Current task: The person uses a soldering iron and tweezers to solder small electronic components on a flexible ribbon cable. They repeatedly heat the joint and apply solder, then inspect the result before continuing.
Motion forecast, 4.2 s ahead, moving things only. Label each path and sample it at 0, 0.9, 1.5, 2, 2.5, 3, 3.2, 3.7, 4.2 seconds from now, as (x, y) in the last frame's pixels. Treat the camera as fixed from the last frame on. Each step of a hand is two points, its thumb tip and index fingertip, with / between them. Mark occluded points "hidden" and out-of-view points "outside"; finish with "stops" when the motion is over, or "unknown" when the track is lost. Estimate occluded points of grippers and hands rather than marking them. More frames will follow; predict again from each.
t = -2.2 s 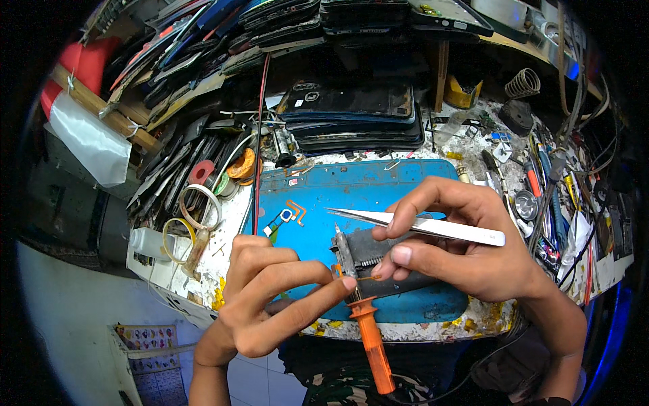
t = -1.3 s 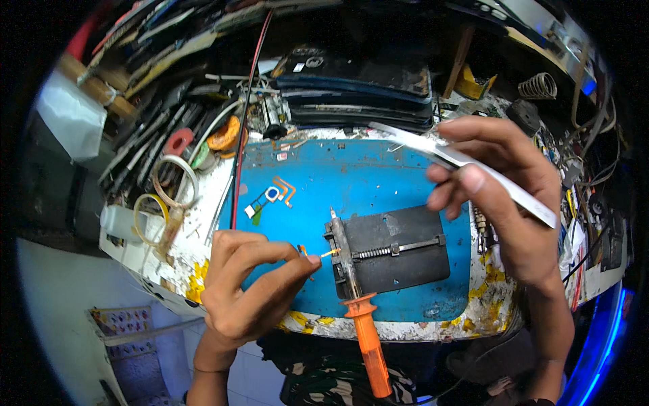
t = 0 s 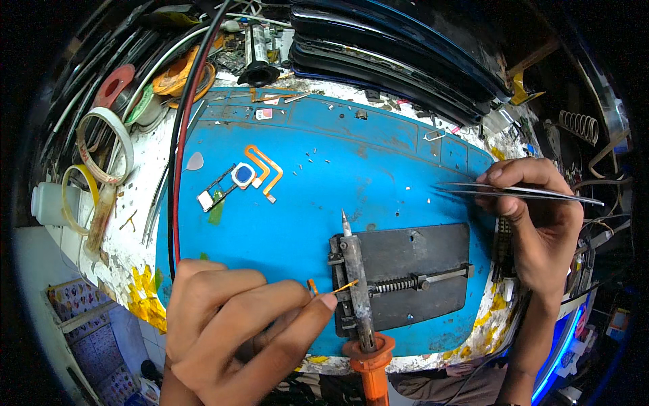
tiny electronic component: (408, 188) (408, 188) (408, 188) (425, 201) (427, 202) (433, 205) (429, 206) (430, 209) (431, 213)
left hand: (307, 326)/(329, 300) (310, 334)/(319, 297) (308, 333)/(314, 294) (307, 335)/(314, 293) (307, 332)/(314, 292) (311, 322)/(325, 294) (309, 321)/(325, 295) (307, 331)/(316, 289) (306, 332)/(315, 290)
right hand: (494, 198)/(494, 180) (483, 202)/(485, 191) (485, 201)/(484, 182) (482, 195)/(480, 180) (484, 196)/(483, 181) (500, 198)/(493, 180) (487, 200)/(485, 183) (484, 200)/(482, 183) (479, 212)/(485, 190)

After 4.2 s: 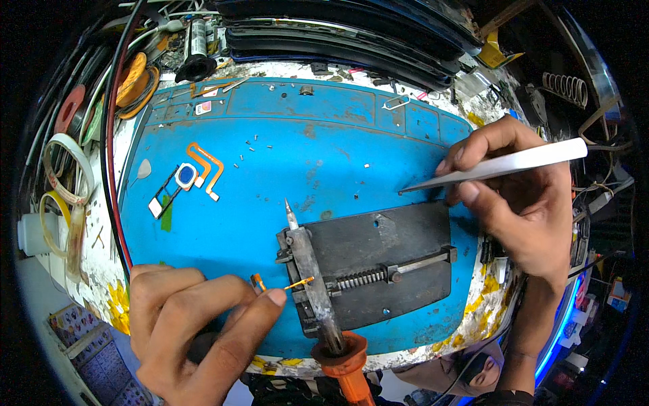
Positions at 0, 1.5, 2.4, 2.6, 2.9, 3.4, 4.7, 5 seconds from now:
metal tweezers: (497, 167) (496, 221) (501, 143) (500, 144) (498, 144) (494, 140) (503, 149) (506, 157)
thin orange flex ribbon cable: (288, 288) (284, 292) (272, 292) (271, 291) (269, 290) (267, 290) (270, 290) (277, 287)
left hand: (271, 337)/(269, 292) (272, 333)/(266, 299) (258, 312)/(256, 292) (254, 313)/(255, 298) (248, 313)/(252, 299) (248, 315)/(250, 299) (254, 316)/(254, 298) (261, 321)/(260, 294)
right hand: (458, 187)/(463, 160) (464, 207)/(449, 189) (465, 170)/(456, 139) (458, 181)/(451, 154) (446, 182)/(444, 160) (438, 177)/(440, 158) (434, 190)/(442, 160) (444, 191)/(452, 158)

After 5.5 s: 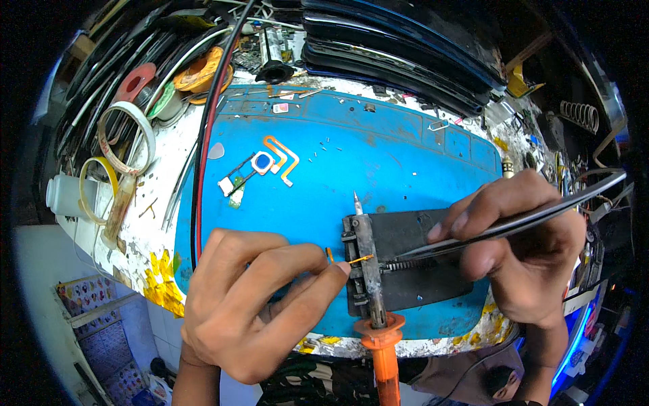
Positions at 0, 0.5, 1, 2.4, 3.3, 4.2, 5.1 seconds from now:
metal tweezers: (507, 227) (490, 233) (485, 234) (480, 266) (463, 290) stops
tiny electronic component: (386, 262) (375, 258) (372, 259) hidden hidden hidden hidden
left hand: (316, 293)/(336, 267) (325, 300)/(353, 271) (323, 298)/(350, 272) (322, 302)/(352, 271) (318, 296)/(353, 277) stops
right hand: (460, 265)/(472, 222) (415, 268)/(443, 241) (409, 281)/(440, 243) (453, 294)/(483, 244) (429, 299)/(450, 283) stops

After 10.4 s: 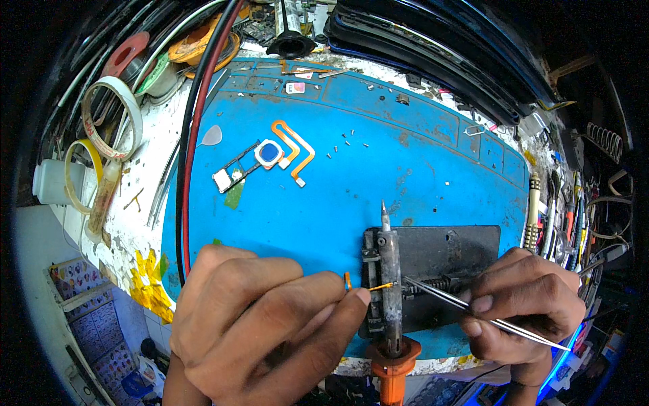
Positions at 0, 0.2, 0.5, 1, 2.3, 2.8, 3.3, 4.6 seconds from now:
metal tweezers: (489, 318) (492, 315) (504, 295) (534, 273) (589, 325) (567, 314) (566, 314) (563, 308)
thin orange flex ribbon cable: (370, 289) (371, 292) (365, 305) (327, 382) (484, 376) (459, 352) (456, 362) (437, 358)
left hand: (322, 328)/(374, 298) (326, 327)/(373, 300) (332, 334)/(360, 319) (314, 367)/outside (403, 352)/(462, 398) (378, 334)/(449, 372) (374, 335)/(432, 386) (387, 338)/(427, 392)
right hand: (449, 326)/(478, 310) (450, 319)/(482, 303) (469, 292)/(495, 274) (500, 259)/(505, 244) (564, 340)/(530, 338) (506, 363)/(492, 345) (503, 368)/(492, 346) (494, 363)/(536, 307)

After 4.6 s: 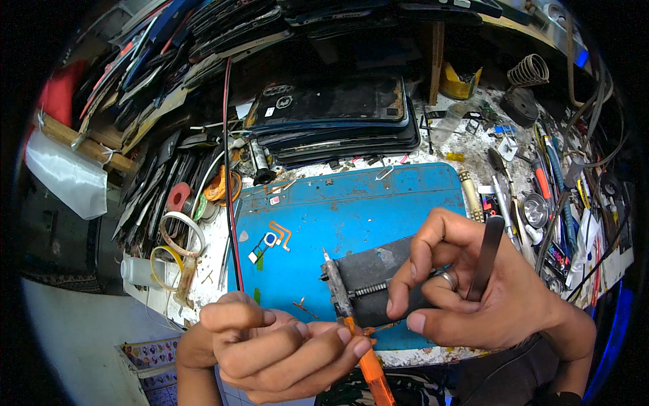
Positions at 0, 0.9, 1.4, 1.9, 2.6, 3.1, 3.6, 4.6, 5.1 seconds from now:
metal tweezers: (483, 269) (462, 221) (397, 347) (372, 354) (356, 350) (356, 348) (359, 349) (366, 319) (420, 263)
thin orange flex ribbon cable: (372, 330) (300, 313) (318, 329) (327, 334) (330, 335) (328, 335) (327, 335) (308, 328) (332, 287)
left hand: (336, 319)/(357, 350) (283, 330)/(290, 316) (302, 349)/(305, 335) (309, 360)/(318, 345) (310, 364)/(318, 349) (310, 362)/(318, 347) (310, 361)/(318, 345) (299, 343)/(299, 334) (309, 316)/(315, 292)
right hand: (416, 329)/(422, 276) (439, 222)/(434, 213) (378, 375)/(399, 343) (360, 355)/(375, 345) (347, 351)/(359, 345) (344, 349)/(361, 343) (346, 351)/(361, 342) (343, 356)/(370, 308) (398, 291)/(410, 252)

